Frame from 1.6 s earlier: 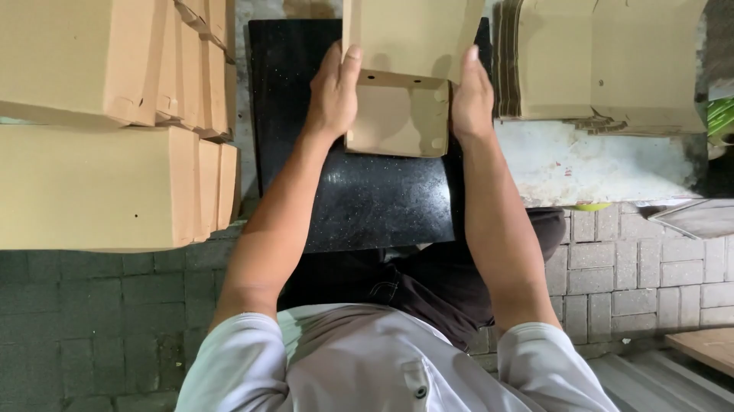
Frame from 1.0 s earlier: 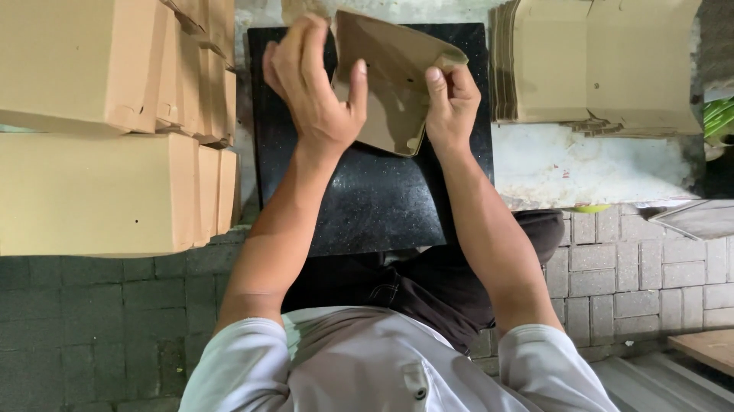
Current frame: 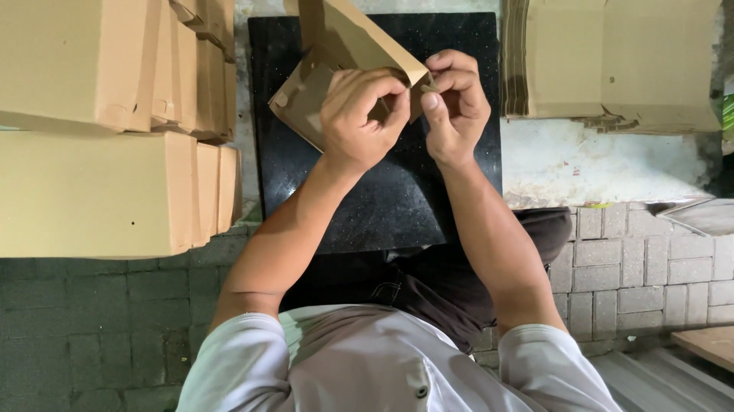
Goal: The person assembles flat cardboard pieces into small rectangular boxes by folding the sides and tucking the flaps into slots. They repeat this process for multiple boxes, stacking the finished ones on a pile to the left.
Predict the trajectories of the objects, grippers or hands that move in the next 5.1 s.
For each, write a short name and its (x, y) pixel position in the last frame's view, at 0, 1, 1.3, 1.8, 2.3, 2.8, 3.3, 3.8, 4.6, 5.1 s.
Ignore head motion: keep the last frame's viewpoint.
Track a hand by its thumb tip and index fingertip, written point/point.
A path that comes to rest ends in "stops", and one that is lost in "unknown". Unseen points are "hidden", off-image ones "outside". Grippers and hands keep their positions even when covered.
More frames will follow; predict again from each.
brown cardboard clamshell box: (342, 66) (337, 74) (363, 62) (405, 79) (458, 59) (440, 52) (438, 48) (438, 49) (408, 62) (403, 46)
left hand: (405, 83)/(402, 92) (407, 86)/(416, 83) (402, 86)/(406, 70) (328, 56)/(332, 39) (408, 80)/(410, 79) (398, 79)/(398, 74) (405, 86)/(405, 85) (403, 84)/(404, 82) (355, 49)/(351, 31) (325, 53)/(321, 27)
right hand: (431, 97)/(432, 87) (417, 98)/(434, 62) (440, 78)/(449, 56) (457, 78)/(483, 85) (427, 82)/(440, 64) (424, 90)/(431, 75) (418, 82)/(424, 79) (424, 86)/(425, 69) (466, 58)/(487, 28) (464, 60)/(507, 9)

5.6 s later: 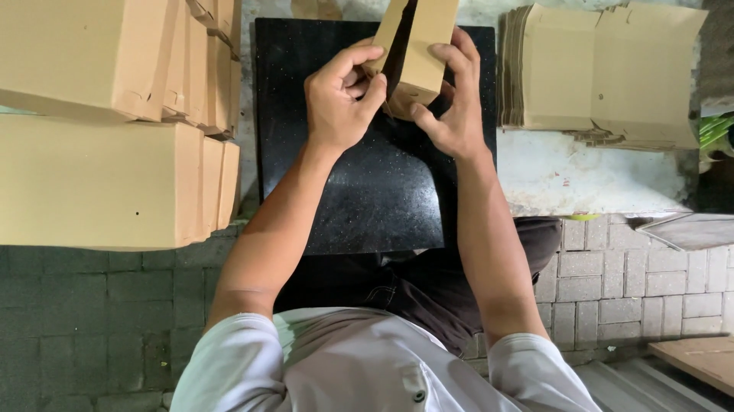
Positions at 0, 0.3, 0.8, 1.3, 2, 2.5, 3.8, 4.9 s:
brown cardboard clamshell box: (413, 51) (404, 51) (412, 42) (400, 52) outside outside stops
brown cardboard clamshell box: (602, 71) (602, 71) (602, 71) (602, 71) (602, 71) (602, 71) (563, 88) (579, 107)
left hand: (382, 76)/(380, 51) (364, 65)/(359, 44) (410, 90)/(401, 73) (380, 108)/(354, 20) outside (143, 194)/(150, 194) (529, 141)/(531, 109) outside
right hand: (409, 104)/(433, 51) (418, 103)/(433, 64) (408, 99)/(423, 44) (455, 59)/(470, 33) (400, 44)/(394, 43) (411, 54)/(405, 48) (407, 112)/(405, 120) (456, 69)/(399, 57)

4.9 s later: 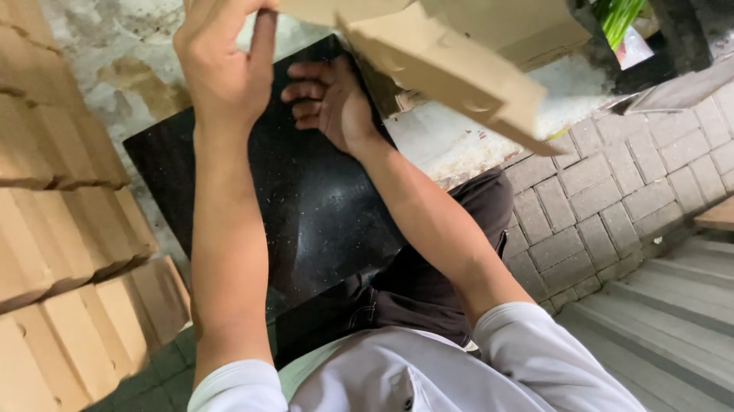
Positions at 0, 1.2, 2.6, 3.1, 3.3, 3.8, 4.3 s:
brown cardboard clamshell box: (419, 48) (290, 80) (251, 91) (249, 94) (249, 94) (243, 99) (281, 101)
left hand: outside/(271, 14) (334, 139)/(331, 141) (307, 125)/(305, 111) (306, 119)/(299, 105) (313, 121)/(305, 106) (300, 119)/(305, 114) (273, 112)/(267, 118)
right hand: (342, 57)/(291, 71) (346, 91)/(341, 80) (314, 115)/(304, 87) (311, 119)/(306, 91) (312, 111)/(317, 107) (303, 124)/(309, 126) (349, 97)/(358, 91)

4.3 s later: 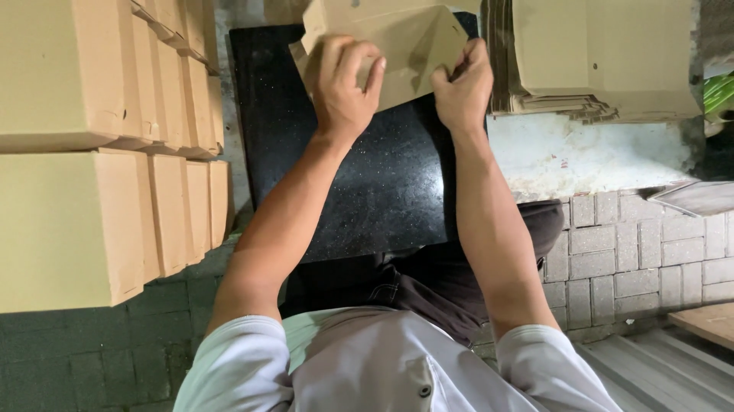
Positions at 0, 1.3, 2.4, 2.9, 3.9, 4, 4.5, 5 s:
brown cardboard clamshell box: (388, 46) (418, 29) (420, 40) (447, 49) (451, 52) (449, 52) (408, 49) (390, 48)
left hand: (382, 53)/(374, 56) (391, 73)/(378, 47) (372, 72)/(368, 70) (375, 74)/(380, 76) (387, 96)/(383, 79) (393, 97)/(383, 86) (329, 65)/(319, 76) (336, 43)/(315, 13)
right hand: (444, 70)/(458, 68) (398, 81)/(396, 64) (386, 99)/(376, 67) (394, 83)/(389, 61) (397, 82)/(401, 88) (398, 79)/(402, 86) (412, 94)/(410, 88) (425, 57)/(471, 18)

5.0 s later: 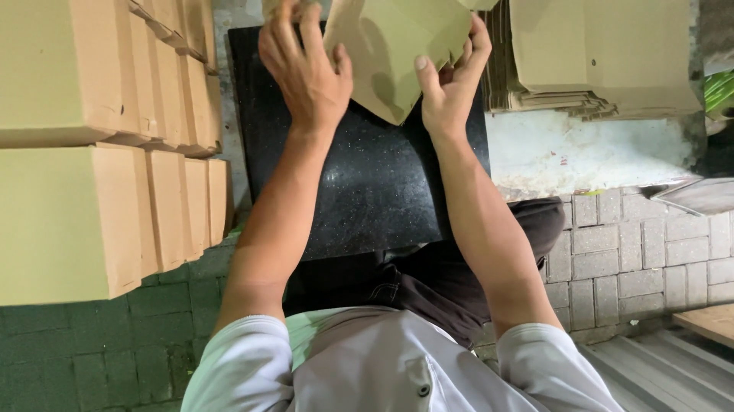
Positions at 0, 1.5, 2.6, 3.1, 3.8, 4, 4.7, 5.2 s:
brown cardboard clamshell box: (390, 48) (357, 96) (328, 68) (328, 64) (413, 55) (412, 54) (432, 33) (450, 92)
left hand: (336, 44)/(315, 14) (389, 78)/(377, 76) (382, 61)/(386, 57) (374, 66)/(361, 70) (367, 54)/(313, 9) (379, 62)/(352, 12) (404, 74)/(408, 67) (398, 67)/(397, 58)
right hand: (425, 57)/(469, 18) (402, 70)/(405, 73) (395, 69)/(392, 40) (383, 82)/(382, 48) (444, 60)/(437, 69) (435, 68)/(440, 72) (442, 53)/(446, 64) (424, 71)/(419, 61)

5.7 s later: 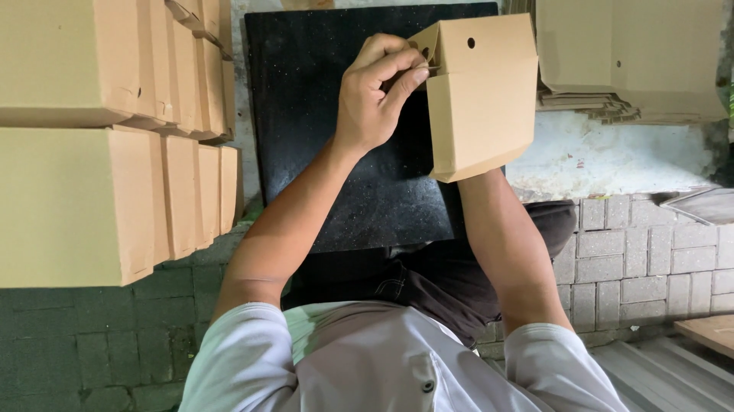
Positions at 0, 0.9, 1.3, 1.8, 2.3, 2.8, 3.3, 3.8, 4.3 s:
brown cardboard clamshell box: (476, 92) (488, 54) (406, 67) (409, 70) (369, 58) (369, 57) (372, 60) (363, 76) (351, 80)
left hand: (422, 70)/(426, 64) (407, 58)/(415, 20) (351, 55)/(344, 63) (361, 39)/(359, 54) (448, 96)/(431, 67) (427, 76)/(429, 75) (436, 82)/(433, 86) (438, 90)/(444, 83) (429, 79)/(450, 73)
right hand: (444, 82)/(435, 77) (431, 78)/(419, 83) (513, 38)/(486, 31) (459, 57)/(450, 52) (445, 97)/(450, 70) (462, 95)/(455, 82) (452, 91)/(447, 83) (453, 88)/(449, 78) (438, 93)/(448, 62)

